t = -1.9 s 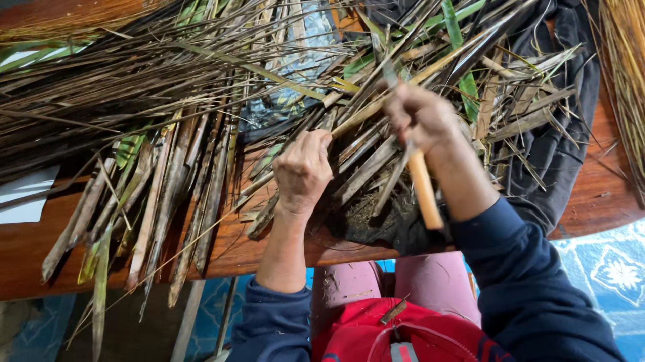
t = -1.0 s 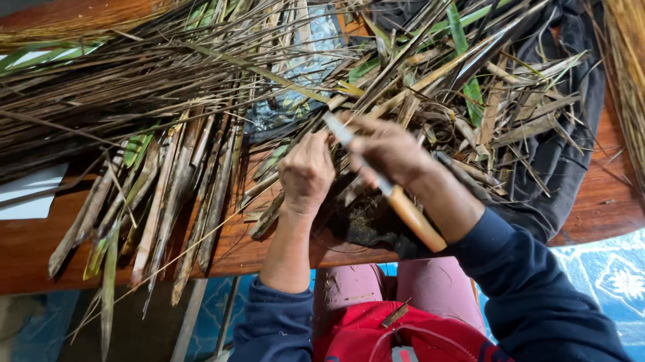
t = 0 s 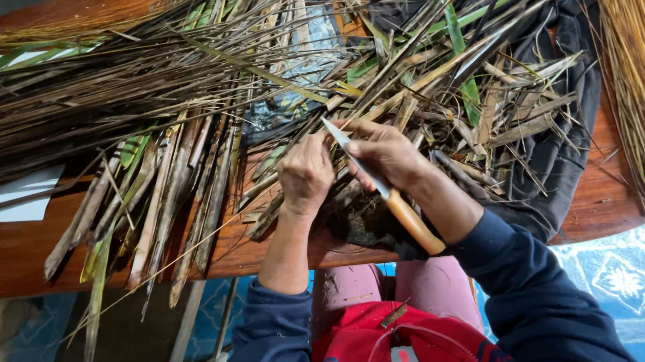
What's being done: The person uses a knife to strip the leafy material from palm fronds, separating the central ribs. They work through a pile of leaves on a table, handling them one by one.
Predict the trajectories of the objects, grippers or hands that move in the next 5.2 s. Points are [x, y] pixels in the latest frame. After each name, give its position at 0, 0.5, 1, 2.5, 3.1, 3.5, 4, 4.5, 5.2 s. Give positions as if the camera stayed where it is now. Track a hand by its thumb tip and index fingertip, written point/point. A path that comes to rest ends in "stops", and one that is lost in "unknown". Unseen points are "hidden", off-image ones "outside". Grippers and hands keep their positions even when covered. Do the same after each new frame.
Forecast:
knife with orange handle: [390, 195] [404, 180] [415, 153] [402, 178] [396, 194] [405, 172] [392, 195] [388, 199] [387, 198]
thin pale palm rib: [242, 211] [243, 209] [244, 206] [244, 212] [244, 204] [247, 231] [249, 203] stops
left hand: [326, 136]/[326, 139] [331, 136]/[329, 139] [342, 141]/[339, 144] [332, 140]/[330, 145] [334, 140]/[333, 141] [331, 140]/[329, 142] [326, 139]/[324, 143] [325, 138]/[321, 144] [322, 136]/[318, 140]
right hand: [349, 149]/[336, 122] [380, 125]/[365, 101] [409, 90]/[397, 85] [374, 122]/[366, 119] [356, 143]/[342, 123] [380, 113]/[373, 110] [350, 149]/[343, 134] [343, 156]/[331, 131] [347, 150]/[336, 124]

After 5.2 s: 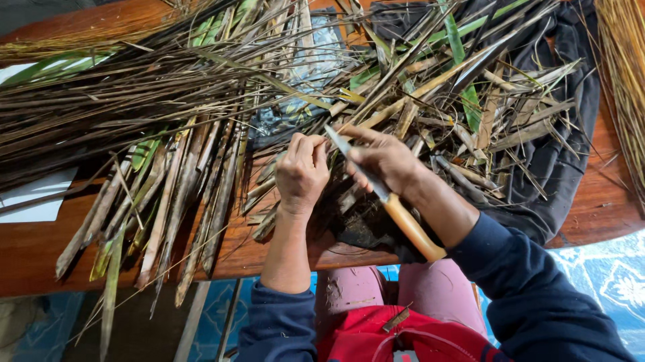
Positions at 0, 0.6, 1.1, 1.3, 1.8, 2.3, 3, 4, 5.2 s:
knife with orange handle: [389, 200] [404, 172] [394, 179] [415, 168] [396, 189] [396, 196] [399, 190] [394, 194] [414, 163]
left hand: [325, 140]/[322, 144] [329, 142]/[325, 147] [336, 142]/[337, 142] [327, 138]/[329, 135] [338, 139]/[340, 139] [327, 138]/[325, 144] [329, 137]/[328, 147] [333, 140]/[333, 154] [318, 138]/[317, 153]
right hand: [350, 153]/[339, 129] [387, 119]/[386, 93] [379, 125]/[373, 107] [404, 113]/[398, 94] [364, 139]/[356, 125] [359, 149]/[347, 118] [367, 139]/[360, 112] [360, 143]/[351, 131] [401, 105]/[394, 99]

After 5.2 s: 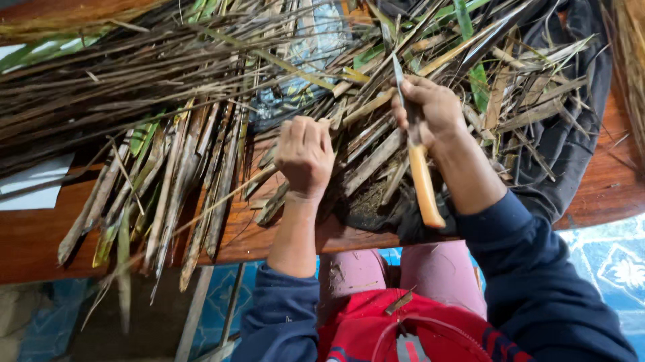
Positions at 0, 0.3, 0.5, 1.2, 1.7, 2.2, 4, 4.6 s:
knife with orange handle: [415, 147] [386, 187] [400, 151] [386, 177] [386, 177] [386, 177] [386, 177] [385, 171]
thin pale palm rib: [244, 186] [242, 187] [242, 185] [230, 198] [252, 163] [450, 159] hidden hidden
left hand: [319, 119]/[318, 134] [324, 121]/[324, 134] [319, 117]/[318, 132] [344, 125]/[347, 126] [337, 125]/[340, 126] [353, 142]/[356, 139] [331, 129]/[324, 132] [319, 120]/[315, 122]
right hand: [404, 86]/[396, 80] [345, 140]/[334, 116] [389, 93]/[382, 85] [374, 120]/[374, 116] [449, 126]/[419, 105] [644, 195]/[624, 187] [449, 168]/[448, 167] [356, 146]/[357, 111]

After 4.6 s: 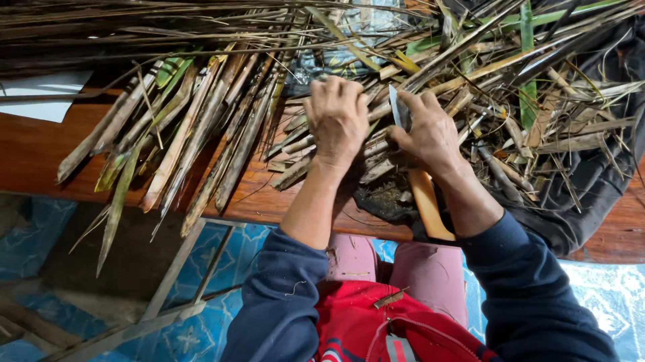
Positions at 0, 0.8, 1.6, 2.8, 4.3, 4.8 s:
knife with orange handle: [414, 164] [412, 165] [411, 168] [433, 164] [467, 157] [500, 148]
yellow-green palm leaf: hidden hidden hidden [420, 94] [415, 101] [509, 97]
left hand: [361, 95]/[357, 96] [262, 128]/[254, 119] [249, 135]/[251, 128] [532, 257]/[545, 224] [328, 125]/[328, 124] [368, 133]/[359, 124]
right hand: [392, 132]/[401, 95] [396, 128]/[400, 96] [394, 129]/[396, 96] [425, 100]/[417, 80] [573, 42]/[535, 42] [551, 34]/[528, 27]

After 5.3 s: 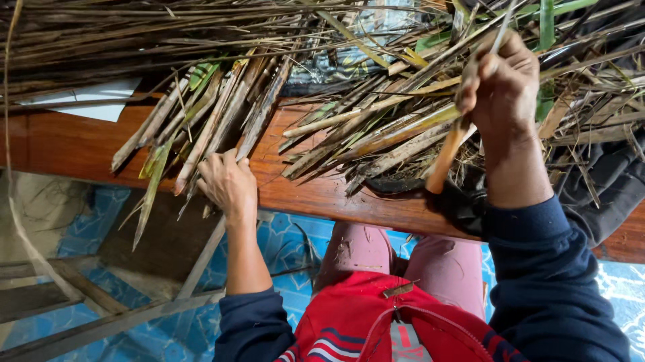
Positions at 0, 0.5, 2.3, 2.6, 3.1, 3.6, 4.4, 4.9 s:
knife with orange handle: [464, 121] [438, 125] [439, 136] [440, 137] [455, 138] [453, 151] [458, 159] [465, 157]
broad dark brown palm leaf: [264, 106] [210, 104] [86, 184] [203, 24] [428, 8] [450, 22] [467, 34] [460, 32]
long dark mottled palm leaf: hidden hidden [291, 3] [142, 148] [217, 148] stops
left hand: [245, 158]/[232, 152] [133, 187]/[140, 186] [44, 158]/[56, 148] [206, 93]/[200, 85] [384, 66]/[385, 56] [412, 78]/[409, 64] [420, 76]/[419, 87] [417, 81]/[422, 92]
right hand: [478, 56]/[482, 58] [450, 57]/[446, 59] [445, 69]/[437, 70] [443, 70]/[435, 70] [450, 68]/[441, 53] [443, 80]/[432, 61] [431, 94]/[422, 63] [440, 96]/[425, 70]

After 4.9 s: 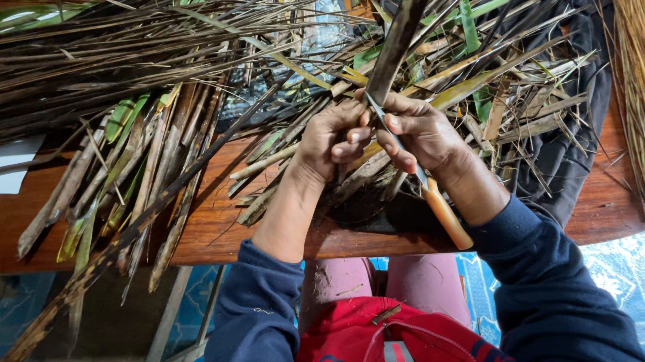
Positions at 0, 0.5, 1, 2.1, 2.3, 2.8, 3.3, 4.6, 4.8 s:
knife with orange handle: [424, 181] [420, 177] [417, 179] [432, 149] [454, 131] [521, 97] [447, 149] [424, 177] [422, 176]
broad dark brown palm leaf: [393, 52] [392, 52] [386, 47] [404, 63] [409, 68] [372, 73] [376, 92] [415, 47] [415, 49]
left hand: [360, 105]/[368, 117] [363, 117]/[364, 101] [359, 112]/[362, 113] [359, 118]/[359, 102] [336, 112]/[344, 104] [252, 97]/[260, 89] [299, 78]/[276, 49] [373, 110]/[363, 104] [368, 108]/[366, 107]
right hand: [387, 121]/[366, 97] [383, 114]/[368, 86] [378, 120]/[365, 86] [431, 77]/[431, 56] [465, 65]/[461, 45] [557, 56]/[570, 45] [429, 80]/[430, 59] [382, 115]/[368, 89] [383, 115]/[370, 89]

